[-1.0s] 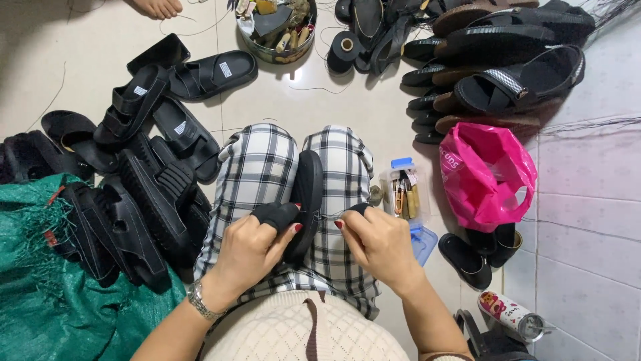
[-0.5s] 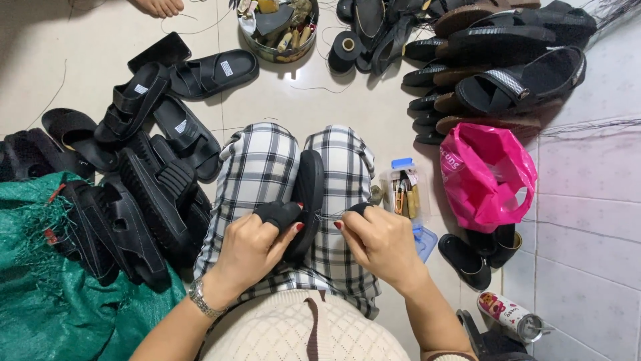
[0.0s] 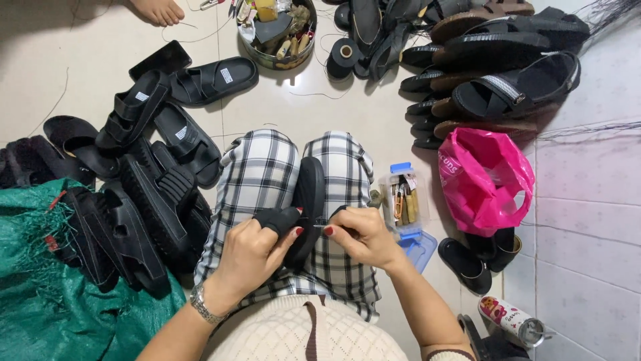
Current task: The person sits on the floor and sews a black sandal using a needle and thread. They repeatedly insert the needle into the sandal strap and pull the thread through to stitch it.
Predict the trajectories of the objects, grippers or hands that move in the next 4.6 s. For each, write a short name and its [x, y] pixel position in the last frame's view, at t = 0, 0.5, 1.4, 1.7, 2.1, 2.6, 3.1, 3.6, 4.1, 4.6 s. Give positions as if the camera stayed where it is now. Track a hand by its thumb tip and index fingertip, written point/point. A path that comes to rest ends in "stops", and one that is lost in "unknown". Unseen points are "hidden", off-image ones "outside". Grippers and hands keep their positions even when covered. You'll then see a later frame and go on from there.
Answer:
wooden-handled sewing awl: [339, 228] [378, 240] [339, 236] [520, 222] [370, 228] [352, 216] [383, 220] [345, 220] stops
black sewing thread: [317, 220] [324, 215] [317, 216] [298, 215] [302, 229] [328, 220] [301, 219] stops
left hand: [302, 227]/[273, 254] [280, 217]/[253, 251] [295, 229]/[261, 252] [151, 192]/[131, 201] [284, 277]/[286, 270] [305, 242]/[276, 263] [162, 195]/[139, 200] [302, 242]/[306, 178] [314, 236]/[313, 181] [314, 240]/[315, 183]
right hand: [328, 226]/[334, 237] [347, 250]/[351, 224] [343, 224]/[334, 214] [495, 198]/[507, 181] [343, 235]/[341, 234] [347, 189]/[344, 196] [385, 227]/[367, 196] [350, 226]/[325, 209] [363, 229]/[333, 205] [345, 222]/[326, 214]

